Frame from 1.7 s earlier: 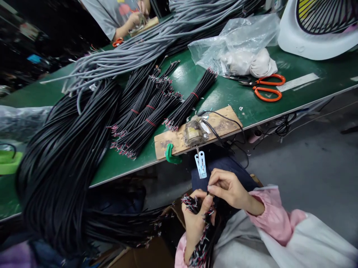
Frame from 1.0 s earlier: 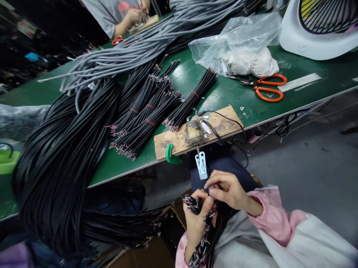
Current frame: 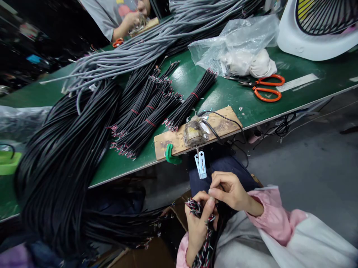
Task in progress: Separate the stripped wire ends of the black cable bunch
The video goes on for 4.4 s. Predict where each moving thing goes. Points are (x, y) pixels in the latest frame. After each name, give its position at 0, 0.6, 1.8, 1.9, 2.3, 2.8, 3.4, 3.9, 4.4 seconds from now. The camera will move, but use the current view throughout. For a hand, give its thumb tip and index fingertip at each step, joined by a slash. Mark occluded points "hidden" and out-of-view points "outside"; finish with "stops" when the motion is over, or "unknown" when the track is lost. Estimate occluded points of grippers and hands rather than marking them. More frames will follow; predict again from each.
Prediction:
black cable bunch with stripped ends: (210, 227) (206, 227) (204, 229) (204, 229) (199, 227) (199, 224) (200, 226) (199, 222) (200, 220)
left hand: (212, 199)/(213, 206) (209, 196)/(208, 206) (208, 197)/(210, 205) (208, 197)/(209, 207) (205, 196)/(210, 202) (203, 196)/(207, 202) (206, 196)/(208, 204) (205, 194)/(207, 202) (206, 191)/(207, 201)
right hand: (209, 191)/(213, 196) (207, 189)/(211, 195) (210, 182)/(210, 187) (207, 189)/(208, 192) (211, 185)/(210, 189) (213, 179)/(212, 182) (209, 190)/(205, 194) (207, 187)/(204, 192) (209, 186)/(205, 189)

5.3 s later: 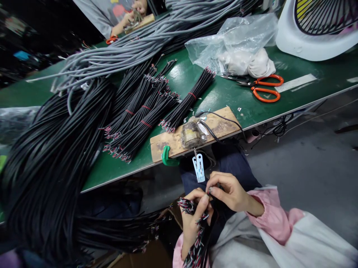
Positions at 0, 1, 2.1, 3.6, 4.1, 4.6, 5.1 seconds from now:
black cable bunch with stripped ends: (201, 226) (200, 231) (205, 229) (203, 222) (210, 218) (207, 227) (211, 234)
left hand: (207, 197)/(209, 205) (204, 202)/(210, 209) (214, 205)/(214, 211) (215, 199)/(215, 204) (208, 191)/(208, 194) (207, 198)/(207, 208) (212, 206)/(211, 216)
right hand: (210, 190)/(206, 193) (207, 190)/(203, 190) (211, 200)/(209, 203) unknown

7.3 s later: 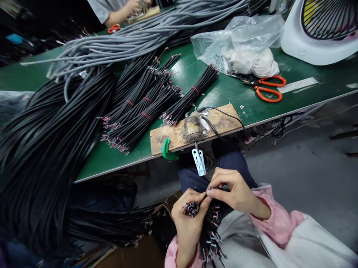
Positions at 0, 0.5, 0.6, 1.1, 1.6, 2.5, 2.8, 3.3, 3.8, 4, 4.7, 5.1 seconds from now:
black cable bunch with stripped ends: (210, 225) (199, 215) (199, 213) (198, 205) (200, 203) (205, 215) (204, 220) (208, 227) (203, 228) (205, 229) (199, 229) (198, 221)
left hand: (209, 196)/(209, 200) (208, 192)/(209, 195) (206, 191)/(208, 193) (199, 183)/(201, 183) (202, 181)/(204, 185) (209, 194)/(207, 196) (205, 197)/(204, 203) (212, 200)/(210, 211) (206, 198)/(206, 206) (208, 197)/(206, 199) (205, 198)/(207, 207) (206, 194)/(208, 201)
right hand: (207, 192)/(208, 194) (208, 184)/(210, 189) (205, 173)/(206, 179) (199, 148)/(192, 163) (205, 147)/(195, 165) (203, 186)/(206, 190) (202, 191)/(205, 193) (206, 193)/(213, 200) (205, 195)/(205, 196) (204, 189)/(208, 195) (207, 196)/(207, 196) (208, 191)/(209, 193)

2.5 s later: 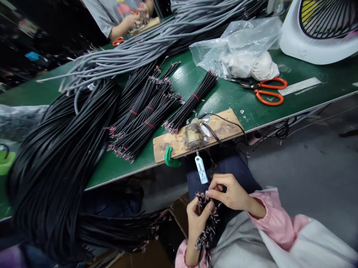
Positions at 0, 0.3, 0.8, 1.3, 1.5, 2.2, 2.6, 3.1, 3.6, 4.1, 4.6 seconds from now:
black cable bunch with stripped ends: (209, 222) (209, 228) (213, 235) (207, 237) (209, 237) (202, 238) (202, 229) (212, 227) (201, 221) (201, 212) (198, 223)
left hand: (213, 200)/(211, 202) (209, 203)/(209, 209) (216, 206)/(215, 218) (210, 205)/(210, 213) (211, 203)/(209, 206) (208, 205)/(210, 215) (209, 202)/(211, 208) (211, 197)/(213, 198) (203, 192)/(203, 196) (206, 187)/(205, 192) (206, 195)/(208, 209)
right hand: (206, 193)/(210, 196) (206, 197)/(209, 199) (210, 199)/(217, 207) (208, 202)/(208, 203) (207, 196)/(211, 201) (210, 203)/(210, 203) (211, 198)/(212, 201) (213, 189)/(214, 191) (198, 160)/(196, 172) (206, 153)/(198, 172) (206, 186)/(206, 187)

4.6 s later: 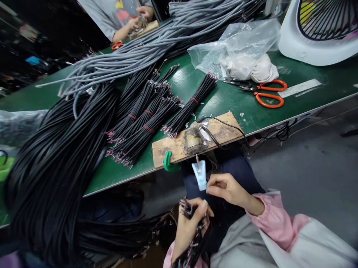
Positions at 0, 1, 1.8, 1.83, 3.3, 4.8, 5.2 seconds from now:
black cable bunch with stripped ends: (199, 231) (214, 234) (211, 239) (212, 239) (206, 242) (209, 245) (210, 246)
left hand: (206, 201)/(208, 216) (213, 207)/(209, 207) (214, 208)/(215, 208) (215, 209)/(215, 209) (208, 207)/(210, 216) (211, 206)/(213, 213) (211, 206)/(212, 215)
right hand: (206, 192)/(206, 193) (205, 199)/(203, 203) (212, 203)/(215, 206) (213, 204)/(215, 207) (211, 201)/(210, 207) (216, 206)/(214, 211) (214, 205)/(212, 203)

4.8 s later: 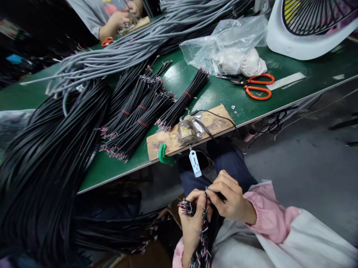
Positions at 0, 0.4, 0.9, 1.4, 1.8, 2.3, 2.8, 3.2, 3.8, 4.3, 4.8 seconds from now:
black cable bunch with stripped ends: (204, 227) (204, 228) (196, 219) (190, 215) (190, 204) (191, 206) (204, 219) (199, 223) (209, 223) (207, 222) (205, 223)
left hand: (205, 193)/(208, 200) (206, 193)/(207, 201) (202, 192)/(203, 199) (199, 193)/(197, 195) (200, 182)/(200, 187) (198, 182)/(199, 187) (211, 193)/(203, 195) (205, 194)/(204, 200) (207, 196)/(208, 197) (204, 193)/(205, 195) (203, 193)/(204, 195)
right hand: (210, 192)/(209, 197) (208, 192)/(206, 190) (203, 186)/(204, 191) (197, 156)/(194, 168) (190, 152)/(189, 167) (205, 148)/(197, 169) (198, 194)/(198, 191) (208, 185)/(204, 189) (209, 183)/(210, 189) stops

